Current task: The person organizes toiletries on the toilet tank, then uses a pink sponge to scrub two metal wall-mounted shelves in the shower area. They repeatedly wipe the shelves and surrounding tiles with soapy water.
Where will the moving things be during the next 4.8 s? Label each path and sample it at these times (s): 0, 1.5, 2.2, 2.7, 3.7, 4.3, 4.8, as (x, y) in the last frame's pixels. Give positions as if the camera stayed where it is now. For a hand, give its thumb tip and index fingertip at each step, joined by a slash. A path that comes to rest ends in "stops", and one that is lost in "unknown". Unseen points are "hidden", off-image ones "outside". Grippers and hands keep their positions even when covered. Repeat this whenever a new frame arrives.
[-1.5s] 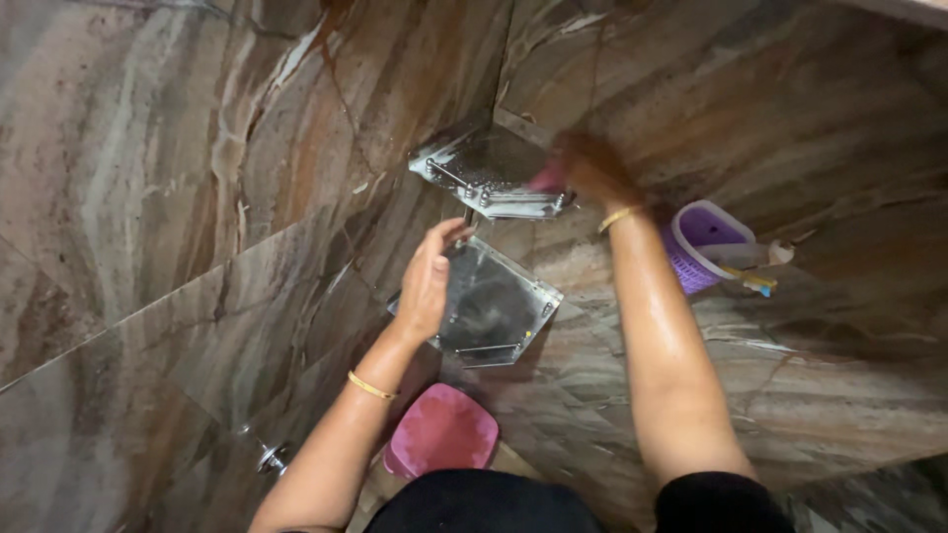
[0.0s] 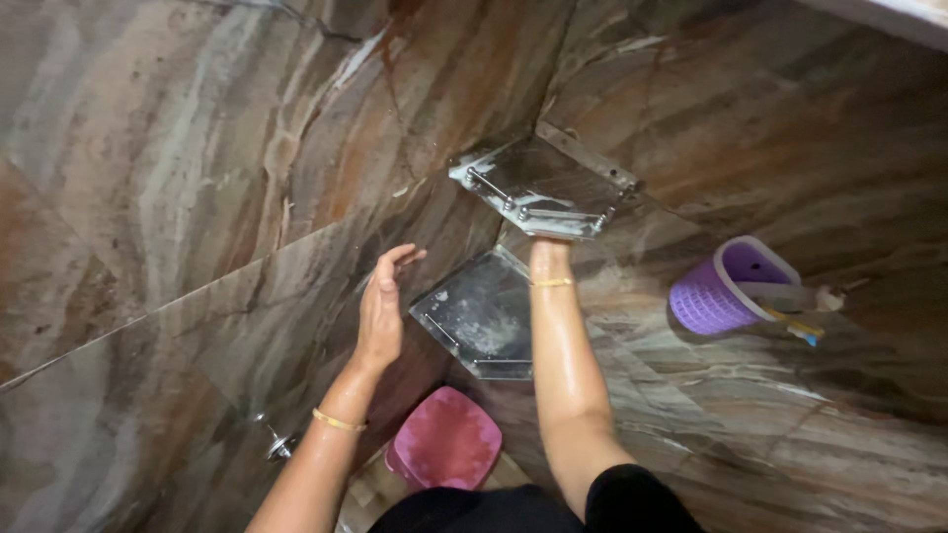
pink sponge: hidden (523, 323) (534, 326) (502, 295) (525, 346) (556, 313) (510, 319)
left hand: (384, 280)/(410, 249) (385, 297)/(412, 272) (382, 310)/(406, 288) (417, 323)/(440, 307) (427, 320)/(451, 302) (417, 319)/(441, 304) (403, 315)/(431, 315)
right hand: (569, 205)/(558, 188) (521, 335)/(509, 330) (529, 345)/(515, 326) (477, 344)/(482, 291) (515, 358)/(519, 348) (531, 324)/(536, 315) (505, 341)/(507, 318)

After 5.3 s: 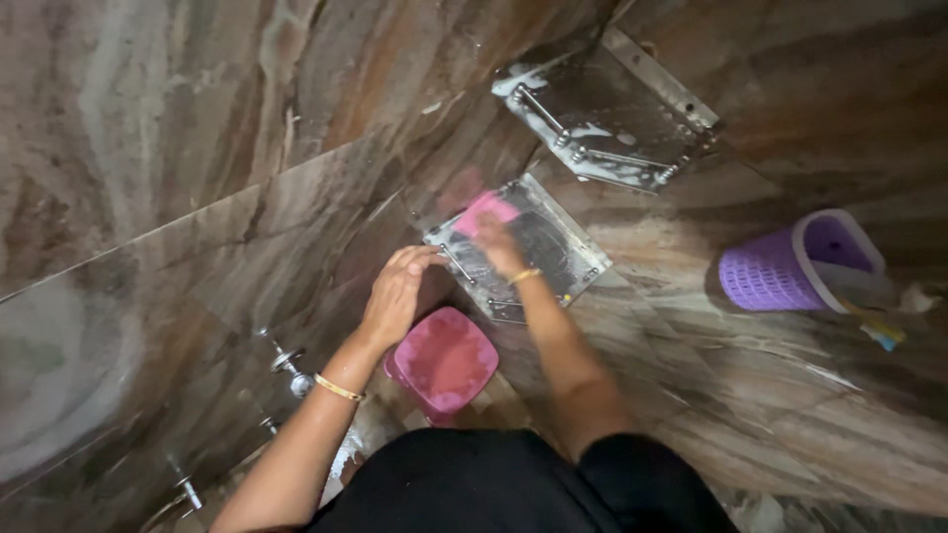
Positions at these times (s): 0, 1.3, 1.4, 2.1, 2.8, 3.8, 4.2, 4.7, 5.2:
pink sponge: (486, 215) (559, 268) (527, 271) (533, 279) (537, 276) (486, 238) (559, 260) (492, 273) (492, 221)
left hand: (415, 260)/(442, 261) (455, 278)/(477, 279) (454, 277)/(477, 278) (445, 269)/(466, 273) (442, 276)/(467, 281) (448, 271)/(472, 271) (434, 272)/(460, 271) (435, 276)/(460, 279) (424, 293)/(446, 294)
right hand: (467, 233)/(470, 212) (531, 273)/(554, 279) (502, 284)/(519, 283) (526, 291)/(524, 287) (537, 295)/(526, 279) (488, 260)/(478, 237) (552, 268)/(557, 254) (501, 285)/(503, 255) (481, 240)/(500, 200)

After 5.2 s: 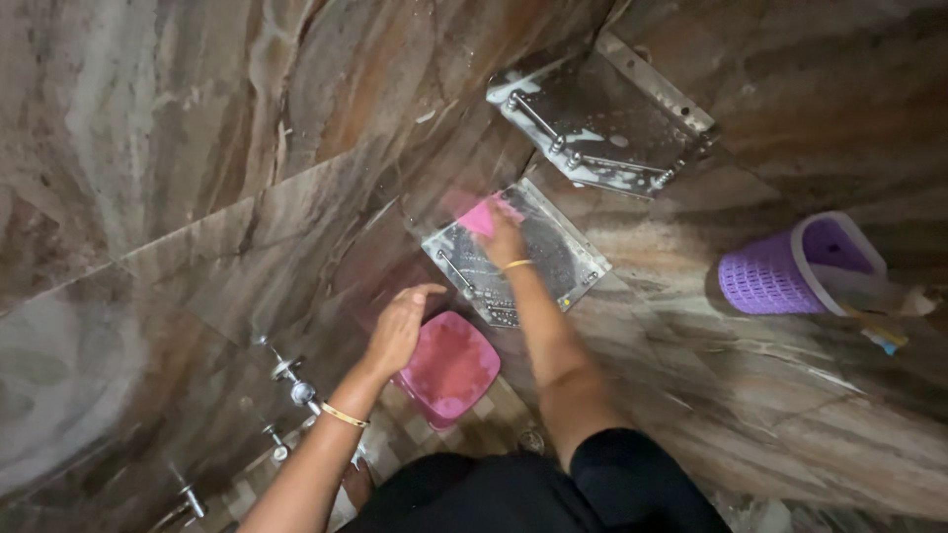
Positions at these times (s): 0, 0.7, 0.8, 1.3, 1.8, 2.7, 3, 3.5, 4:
pink sponge: (484, 218) (489, 167) (437, 150) (460, 172) outside (307, 162) outside (409, 45) (347, 195)
left hand: (417, 292)/(440, 292) (231, 221)/(133, 171) (221, 224)/(141, 169) (217, 238)/(125, 190) (179, 228)/(115, 181) (18, 236)/outside (46, 270)/outside (74, 276)/outside (142, 240)/(5, 210)
right hand: (475, 237)/(491, 196) (509, 172)/(510, 165) (433, 182)/(446, 154) (438, 171)/(463, 155) outside (292, 192)/(317, 180) outside (367, 80)/(404, 6) (333, 230)/(319, 197)

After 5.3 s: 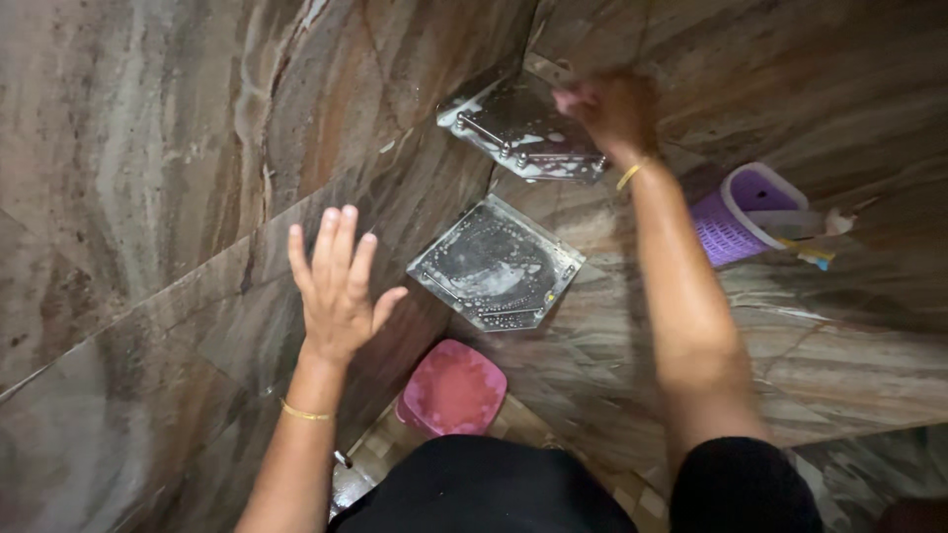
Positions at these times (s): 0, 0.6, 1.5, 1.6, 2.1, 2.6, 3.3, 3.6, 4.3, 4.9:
pink sponge: (575, 99) (522, 79) (567, 140) (530, 137) (480, 145) (535, 139) (586, 128) (532, 77) (590, 143) (519, 111)
left hand: (408, 283)/(368, 234) (399, 300)/(361, 252) (388, 303)/(358, 262) (402, 298)/(372, 260) (423, 301)/(398, 265) (518, 154)/(525, 120) (571, 127)/(575, 119) (553, 89)/(543, 88) (586, 155)/(586, 149) (542, 115)/(531, 110)
right hand: (556, 103)/(570, 100) (526, 96)/(518, 86) (569, 134)/(575, 150) (539, 136)/(536, 131) (508, 155)/(484, 138) (552, 157)/(545, 140) (611, 285)/(610, 273) (595, 283)/(592, 270) (566, 284)/(562, 273) (585, 300)/(580, 289)

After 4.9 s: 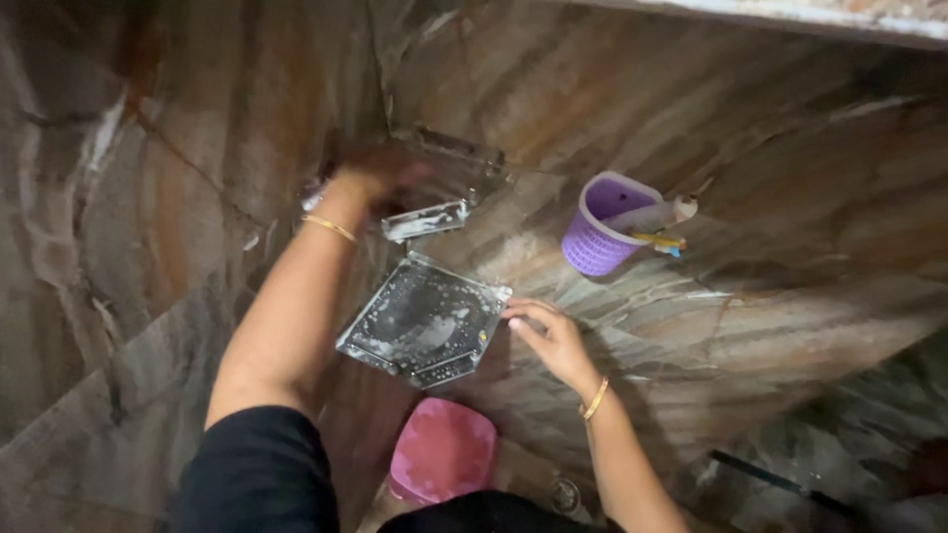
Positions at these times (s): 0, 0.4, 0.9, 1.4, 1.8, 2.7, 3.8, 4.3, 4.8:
pink sponge: (403, 172) (393, 187) (407, 170) (464, 168) (409, 156) (451, 183) (425, 162) (376, 160) (462, 200)
left hand: (422, 169)/(415, 166) (390, 195)/(396, 186) (417, 186)/(419, 177) (463, 179)/(460, 174) (432, 164)/(422, 157) (452, 198)/(441, 189) (436, 171)/(419, 158) (344, 170)/(348, 153) (426, 295)/(424, 249)
right hand: (514, 324)/(508, 315) (520, 328)/(514, 320) (518, 327)/(512, 319) (512, 334)/(505, 326) (516, 337)/(508, 329) (487, 368)/(482, 360) (480, 337)/(471, 322) (461, 324)/(446, 307) (460, 218)/(488, 180)

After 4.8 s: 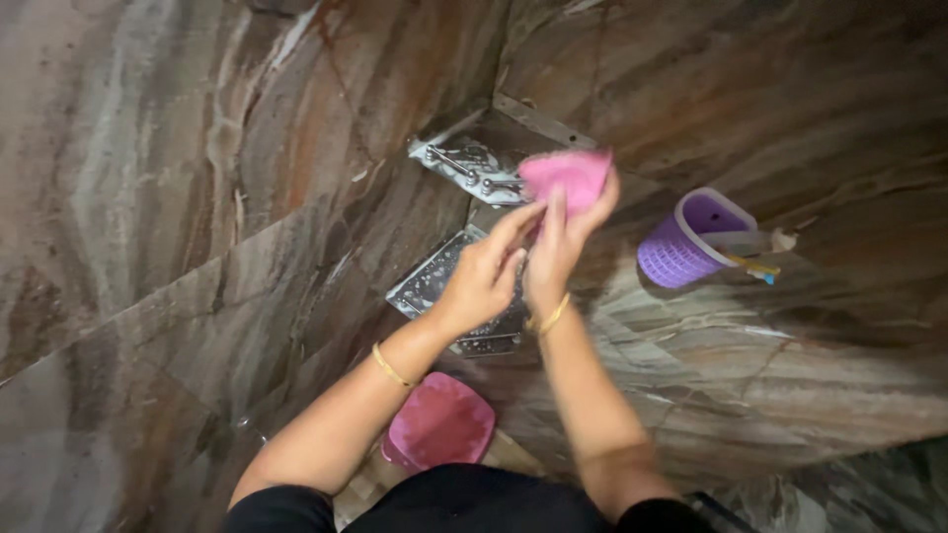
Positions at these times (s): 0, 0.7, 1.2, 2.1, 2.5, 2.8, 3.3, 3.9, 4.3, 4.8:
pink sponge: (566, 178) (477, 177) (458, 153) (462, 200) (471, 211) (481, 224) (497, 162) (527, 130) (460, 149) (491, 129)
left hand: (518, 253)/(534, 209) (392, 250)/(388, 233) (406, 250)/(400, 234) (362, 278)/(359, 267) (374, 277)/(378, 266) (380, 262)/(391, 253) (470, 170)/(462, 145) (464, 173)/(455, 131) (447, 156)/(428, 112) (449, 159)/(434, 119)
right hand: (562, 193)/(594, 167) (492, 165)/(484, 160) (466, 167)/(472, 141) (483, 177)/(475, 168) (525, 151)/(508, 132) (512, 203)/(480, 186) (501, 165)/(492, 149) (518, 127)/(520, 117) (469, 151)/(450, 150) (475, 137)/(471, 126)

